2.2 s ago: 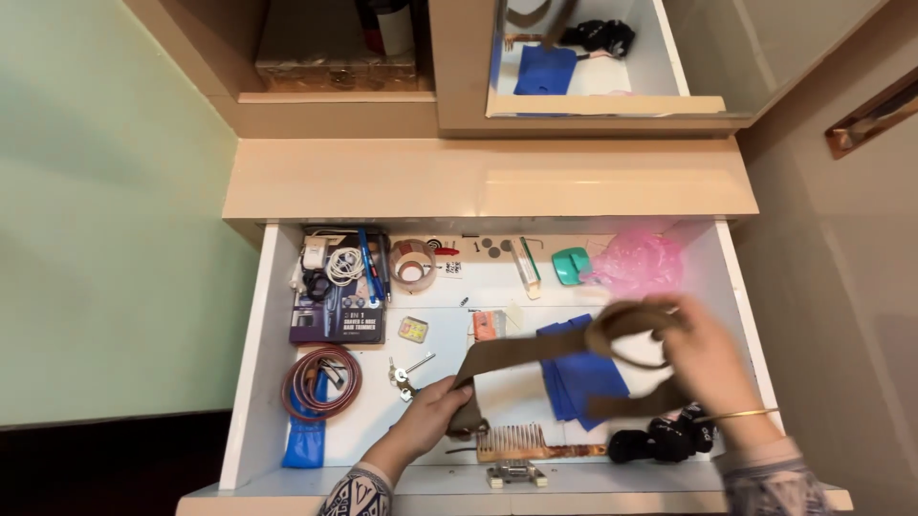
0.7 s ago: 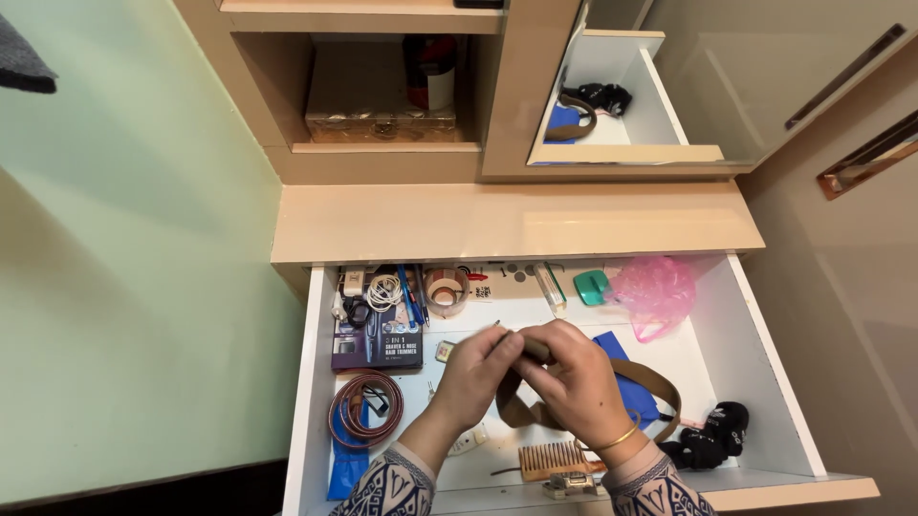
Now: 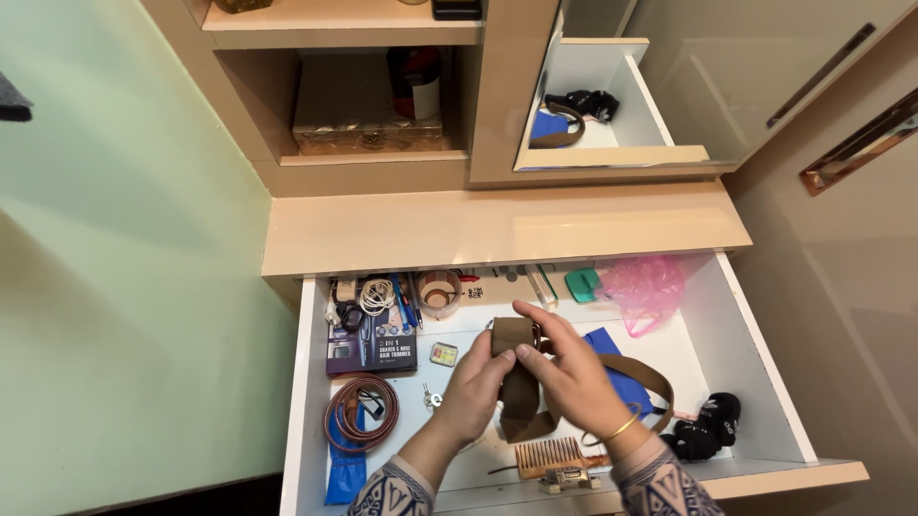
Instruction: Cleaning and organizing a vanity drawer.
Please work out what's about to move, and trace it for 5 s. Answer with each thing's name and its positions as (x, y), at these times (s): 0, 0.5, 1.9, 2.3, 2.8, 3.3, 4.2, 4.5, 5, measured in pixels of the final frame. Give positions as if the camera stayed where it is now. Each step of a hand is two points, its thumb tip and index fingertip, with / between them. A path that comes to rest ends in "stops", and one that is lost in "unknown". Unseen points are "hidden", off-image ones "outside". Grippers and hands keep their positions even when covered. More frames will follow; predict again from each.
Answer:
olive-brown fabric belt: (514, 341) (518, 386) (503, 374) (495, 370) (512, 363) (519, 372) (513, 376) (513, 360) (522, 380)
left hand: (510, 353)/(521, 340) (507, 351)/(518, 349) (486, 355)/(510, 360) (468, 340)/(478, 333) (504, 364)/(513, 362) (490, 358)/(523, 370) (492, 349)/(518, 354) (508, 356)/(516, 340) (498, 346)/(513, 351)
right hand: (523, 350)/(520, 306) (529, 374)/(513, 349) (515, 393)/(508, 348) (494, 388)/(496, 347) (528, 389)/(531, 332) (519, 393)/(525, 357) (528, 396)/(520, 358) (525, 382)/(529, 326) (527, 393)/(523, 355)

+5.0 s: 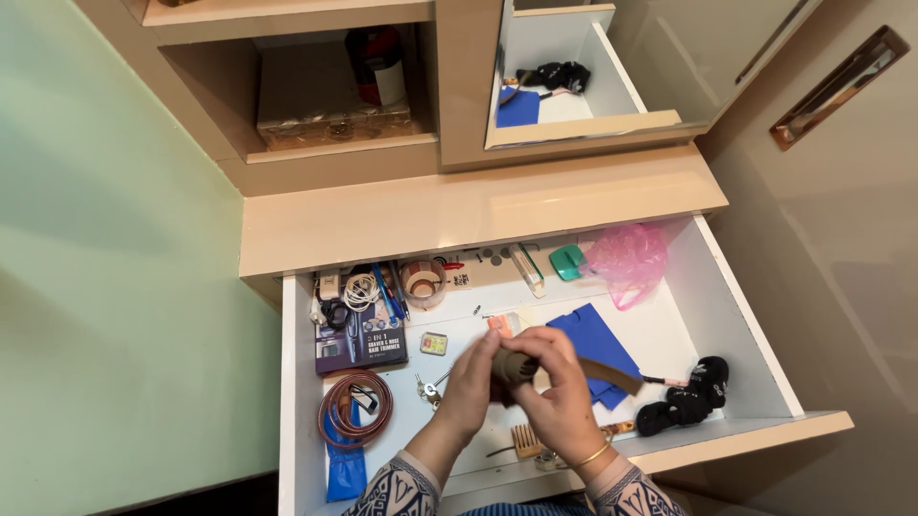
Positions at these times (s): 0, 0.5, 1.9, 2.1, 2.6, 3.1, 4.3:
olive-brown fabric belt: (512, 365) (518, 353) (479, 329) (494, 326) (494, 336) (493, 334) (372, 221)
left hand: (485, 334)/(501, 337) (511, 348)/(512, 342) (454, 306)/(465, 293) (443, 306)/(476, 312) (481, 340)/(476, 319) (454, 304)/(479, 308) (318, 206)/(336, 205)
right hand: (518, 378)/(511, 341) (518, 385)/(527, 322) (502, 389)/(488, 376) (577, 335)/(527, 280) (545, 322)/(502, 317) (516, 385)/(493, 365) (357, 234)/(367, 198)

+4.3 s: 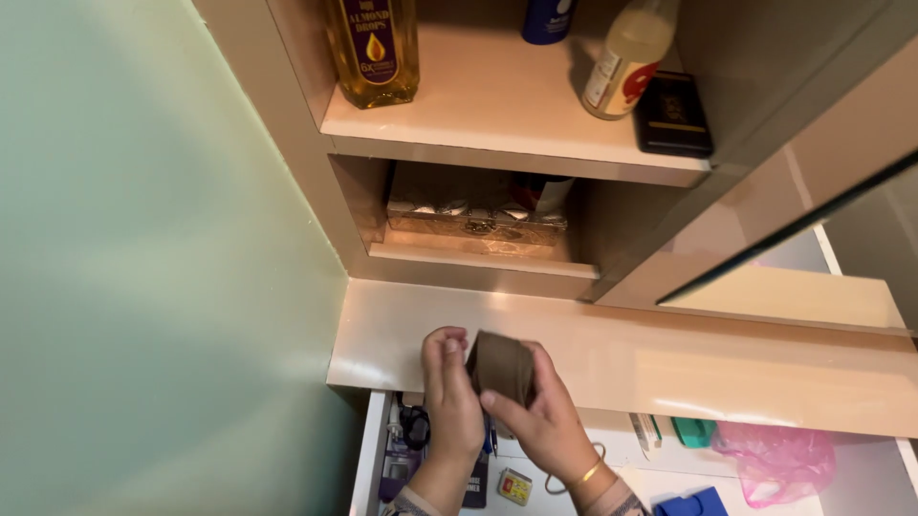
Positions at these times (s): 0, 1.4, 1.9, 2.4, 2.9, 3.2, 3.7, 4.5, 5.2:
olive-brown fabric belt: (501, 368) hidden outside stops
left hand: (446, 344)/(463, 339) outside outside outside outside outside outside outside outside
right hand: (486, 396)/(502, 341) outside outside outside outside outside outside outside outside

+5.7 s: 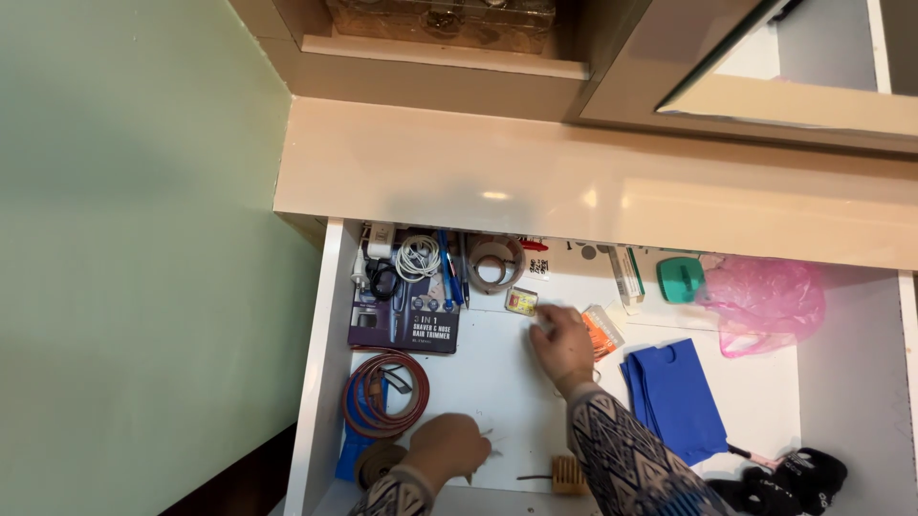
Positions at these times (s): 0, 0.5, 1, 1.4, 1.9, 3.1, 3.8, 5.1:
folded blue cloth: (676, 398) (676, 398) (676, 398) (676, 398) (676, 398) (676, 398) (676, 398) (581, 377)
bunch of keys: (485, 446) (471, 401) (458, 361) (463, 376) stops
small tube with blue cap: (459, 423) (473, 374) (476, 376) (493, 393) (493, 401) (473, 381) (487, 378) (522, 374)
small yellow plastic case: (521, 301) (486, 321) (477, 311) stops
orange and clear packet: (598, 333) (598, 333) (598, 333) (583, 337) (587, 337) (472, 456) stops
left hand: (486, 450)/(471, 463) (482, 381)/(469, 379) (481, 383)/(470, 374) (503, 407)/(497, 401) (502, 413)/(497, 410) (486, 393)/(487, 382) (497, 394)/(498, 383) (596, 388)/(579, 368)
right hand: (534, 328)/(538, 309) (490, 324)/(497, 318) (495, 310)/(503, 303) (566, 364)/(607, 328) (562, 363)/(596, 354) (557, 344)/(553, 317) (589, 362)/(586, 335) (668, 383)/(658, 375)

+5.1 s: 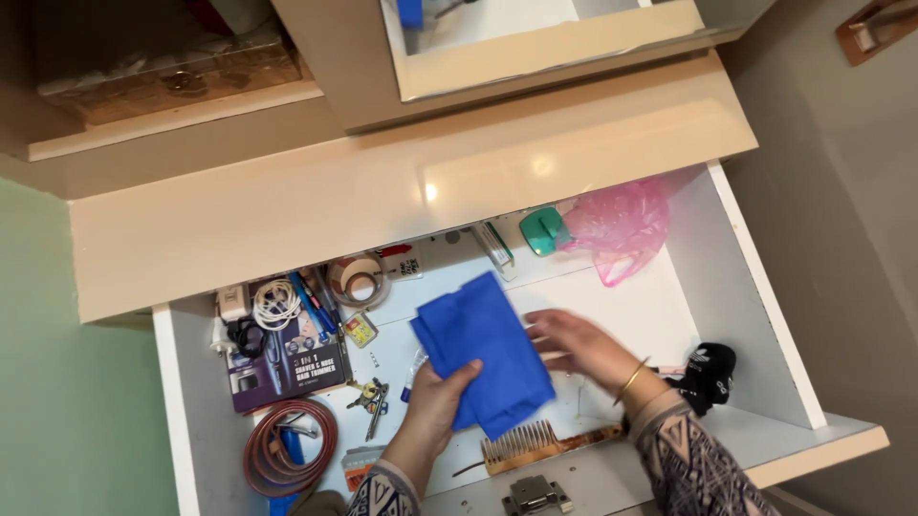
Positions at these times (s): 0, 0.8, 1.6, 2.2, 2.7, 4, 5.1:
folded blue cloth: (482, 354) (425, 398) (325, 413) (274, 432) (402, 410) (653, 351) (592, 271)
pink plastic bag: (620, 228) (620, 228) (620, 228) (620, 228) (620, 228) (620, 228) (498, 385)
long green, black and pink brush: (663, 371) (646, 304) (510, 362) (469, 395) (482, 432) (500, 416) (500, 416)
left hand: (477, 363)/(469, 349) (426, 412)/(416, 396) (319, 428)/(318, 408) (278, 447)/(268, 429) (381, 422)/(377, 398) (506, 232)/(500, 239) (457, 378)/(464, 362)
right hand: (551, 331)/(547, 326) (653, 260)/(643, 261) (573, 334)/(563, 322) (527, 368)/(517, 375) (491, 403)/(496, 399) (654, 342)/(647, 334) (621, 278)/(602, 251)

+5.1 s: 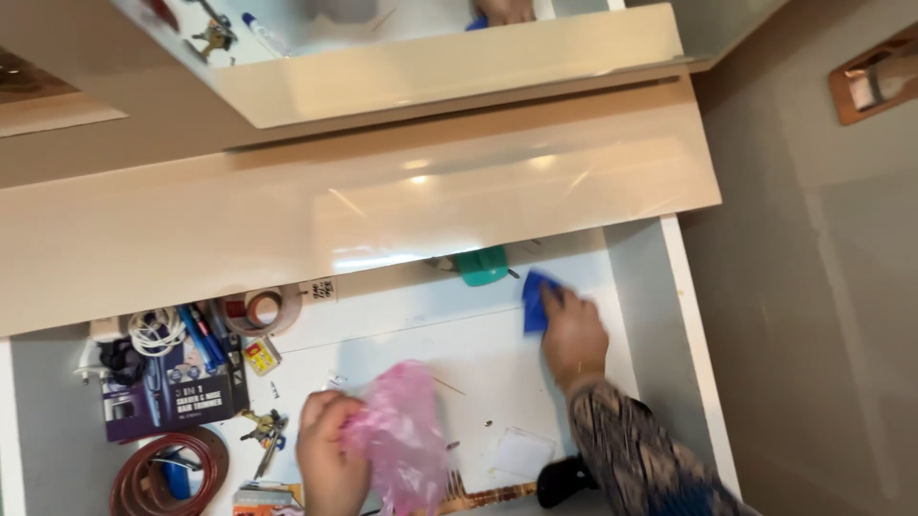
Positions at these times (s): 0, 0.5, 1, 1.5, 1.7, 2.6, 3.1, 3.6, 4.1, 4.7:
folded blue cloth: (539, 301) (476, 321) (403, 316) (391, 351) (371, 335) (495, 293) (494, 341) (476, 326) (374, 375) (549, 346)
pink plastic bag: (400, 434) (388, 465) (415, 482) (326, 463) (333, 476) (364, 472) (325, 455) (297, 466) (318, 514) (353, 420)
small tube with blue cap: (336, 383) (336, 383) (336, 383) (336, 383) (336, 383) (336, 383) (336, 383) (336, 383) (311, 403) hidden
left hand: (354, 423)/(363, 407) (354, 458)/(359, 452) (381, 488)/(374, 462) (295, 458)/(283, 437) (304, 467)/(291, 448) (340, 456)/(328, 443) (305, 436)/(298, 424) (276, 457)/(270, 444) (292, 474)/(308, 436) (317, 397)/(324, 358)
right hand: (561, 321)/(545, 287) (499, 340)/(479, 306) (430, 320)/(411, 297) (397, 352)/(387, 342) (383, 337)/(370, 331) (511, 304)/(496, 278) (525, 357)/(510, 323) (499, 336)/(494, 317) (387, 380)/(368, 364) (559, 345)/(551, 344)

